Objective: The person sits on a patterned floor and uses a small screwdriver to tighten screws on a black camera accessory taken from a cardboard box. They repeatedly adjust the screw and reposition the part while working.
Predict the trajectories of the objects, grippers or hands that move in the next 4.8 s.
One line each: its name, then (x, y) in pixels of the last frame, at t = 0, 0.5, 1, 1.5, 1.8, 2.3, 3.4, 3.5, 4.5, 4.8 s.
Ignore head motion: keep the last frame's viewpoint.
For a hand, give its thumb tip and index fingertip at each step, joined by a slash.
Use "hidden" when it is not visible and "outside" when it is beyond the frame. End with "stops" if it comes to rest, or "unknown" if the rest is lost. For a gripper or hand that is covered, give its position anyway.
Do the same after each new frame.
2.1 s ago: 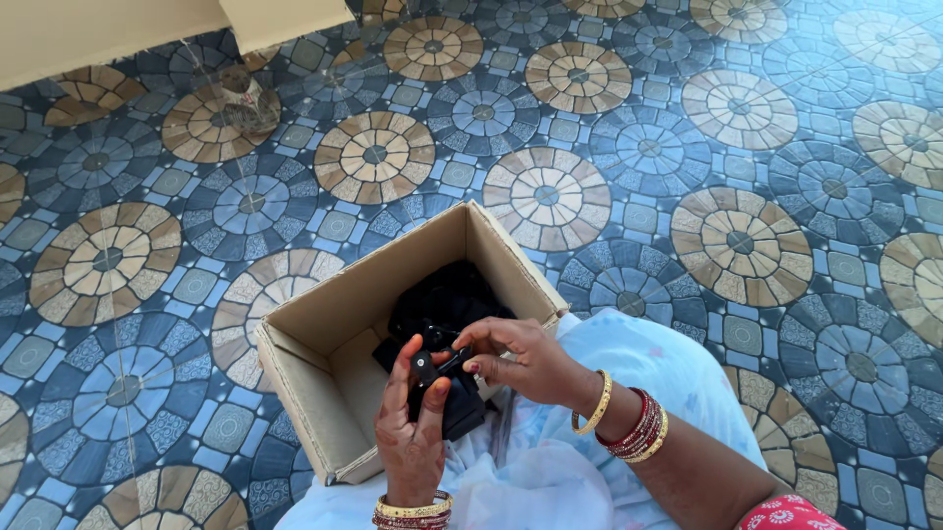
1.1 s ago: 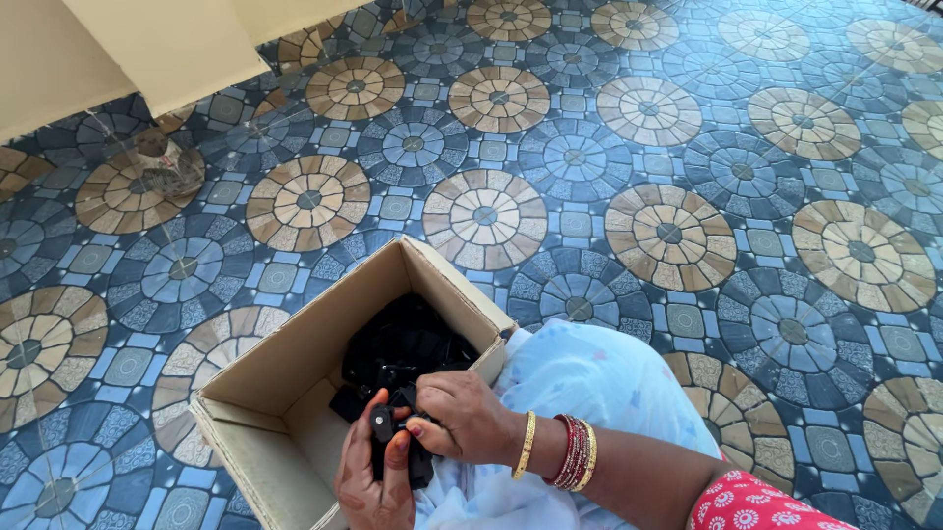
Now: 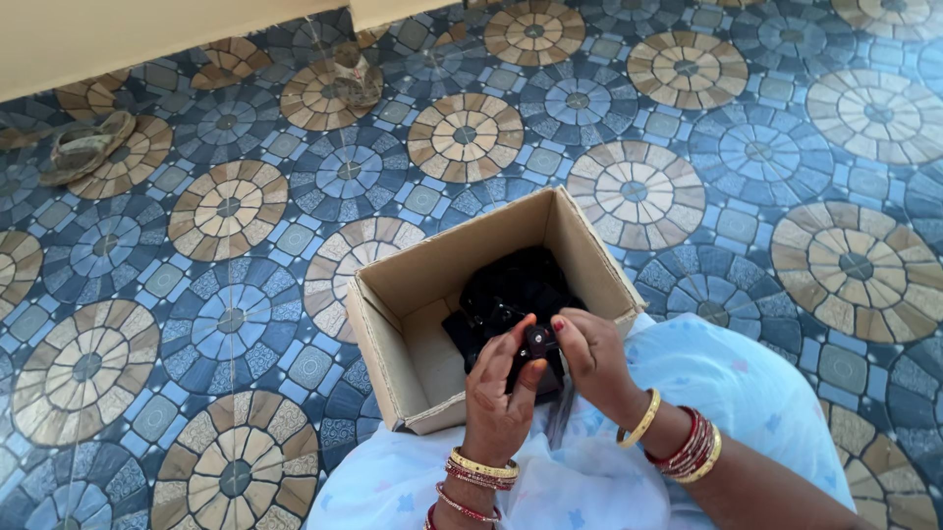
black camera mount: (539, 343) (521, 338) (526, 357) stops
small black screwdriver-like thumbscrew: hidden (567, 374) (540, 338) stops
left hand: (543, 359)/(530, 322) (514, 345)/(506, 320) (521, 353)/(518, 329) (525, 350)/(515, 328) (524, 350)/(516, 330) stops
right hand: (558, 321)/(567, 341) (541, 379)/(560, 355) (534, 353)/(534, 325) (542, 335)/(542, 319) (537, 344)/(537, 326) (545, 339)/(541, 328) (542, 352)/(543, 335) (541, 353)/(545, 337) (540, 349)/(553, 334) (543, 349)/(554, 343)

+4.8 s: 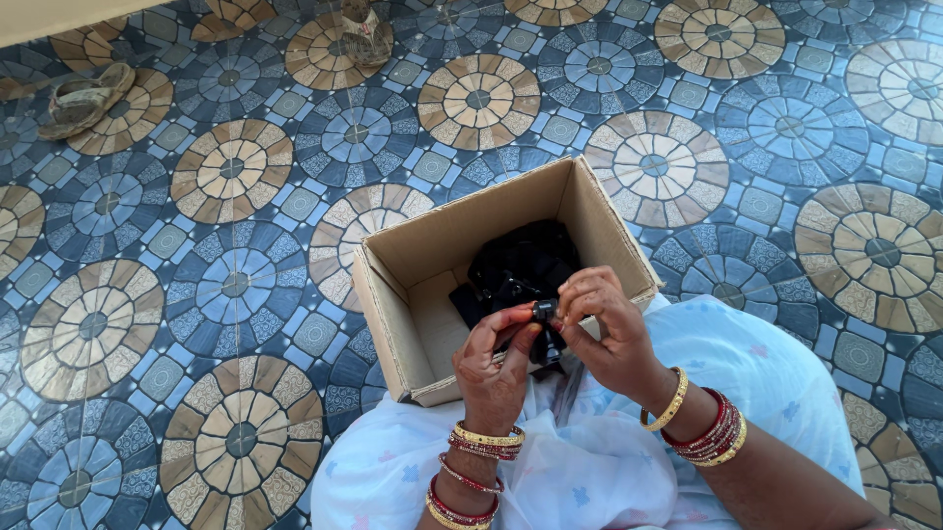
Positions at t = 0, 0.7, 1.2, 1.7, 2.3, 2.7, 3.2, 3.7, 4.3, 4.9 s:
left hand: (537, 327)/(528, 313) (538, 330)/(531, 316) (538, 328)/(531, 316) (534, 328)/(524, 310) (535, 326)/(526, 309) (534, 326)/(524, 306) (544, 329)/(533, 309) (530, 330)/(521, 312) (528, 330)/(521, 310) (525, 327)/(509, 308)
right hand: (556, 327)/(568, 322) (552, 335)/(571, 315) (551, 327)/(568, 316) (549, 329)/(562, 302) (551, 325)/(562, 303) (544, 328)/(551, 301) stops

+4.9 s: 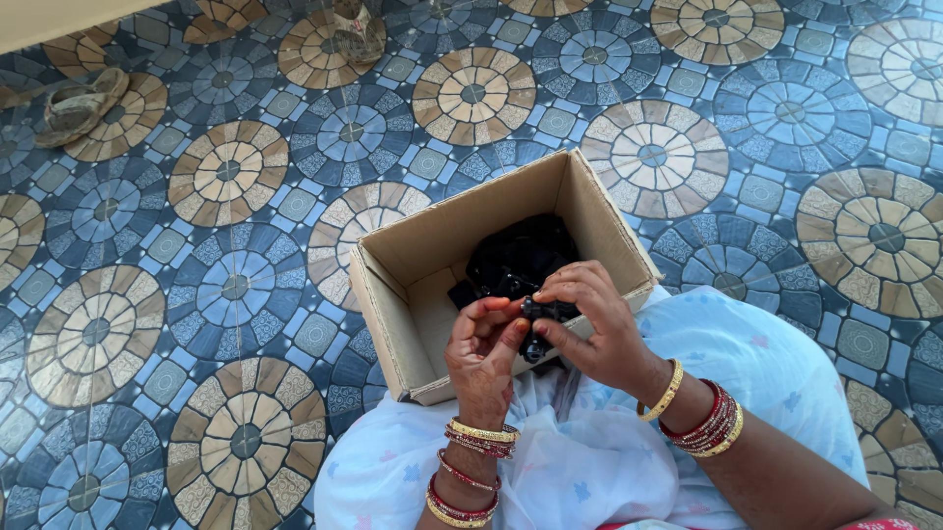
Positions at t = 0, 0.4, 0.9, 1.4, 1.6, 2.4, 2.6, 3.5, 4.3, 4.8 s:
left hand: (521, 323)/(505, 304) (528, 324)/(514, 308) (527, 323)/(514, 310) (525, 324)/(517, 309) (529, 327)/(519, 311) (524, 326)/(514, 309) (526, 325)/(516, 310) (531, 324)/(521, 316) (529, 325)/(518, 311) (534, 325)/(526, 305)
right hand: (539, 324)/(544, 297) (549, 304)/(547, 294) (545, 317)/(544, 296) (537, 326)/(544, 299) (543, 313)/(545, 297) (542, 322)/(548, 295) (538, 326)/(544, 299) (550, 297)/(552, 293) (550, 311)/(558, 291) (546, 318)/(551, 297)

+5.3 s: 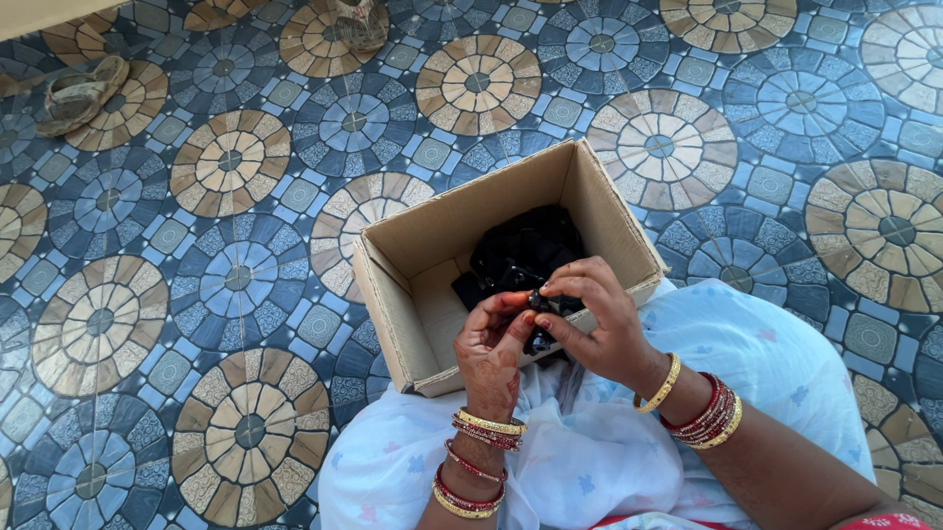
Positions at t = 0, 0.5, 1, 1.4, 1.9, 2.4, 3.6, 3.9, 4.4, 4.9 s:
right hand: (541, 315)/(550, 290) (550, 297)/(551, 291) (543, 311)/(544, 285) (551, 298)/(548, 282) (547, 303)/(542, 285) (539, 314)/(539, 290) (555, 297)/(556, 291) (544, 316)/(550, 288) (546, 304)/(548, 287) (547, 297)/(546, 288)

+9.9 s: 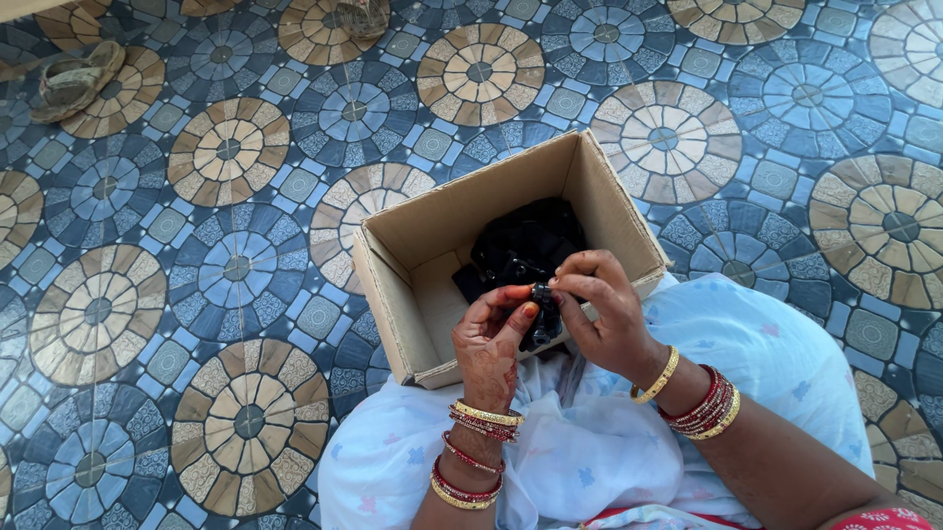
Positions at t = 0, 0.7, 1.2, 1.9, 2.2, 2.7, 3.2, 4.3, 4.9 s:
right hand: (557, 294)/(555, 281) (546, 300)/(549, 285) (547, 306)/(548, 279) (542, 303)/(548, 278) (550, 288)/(548, 280) (541, 306)/(548, 282) (542, 303)/(545, 281) (553, 287)/(554, 279) (546, 303)/(547, 281)

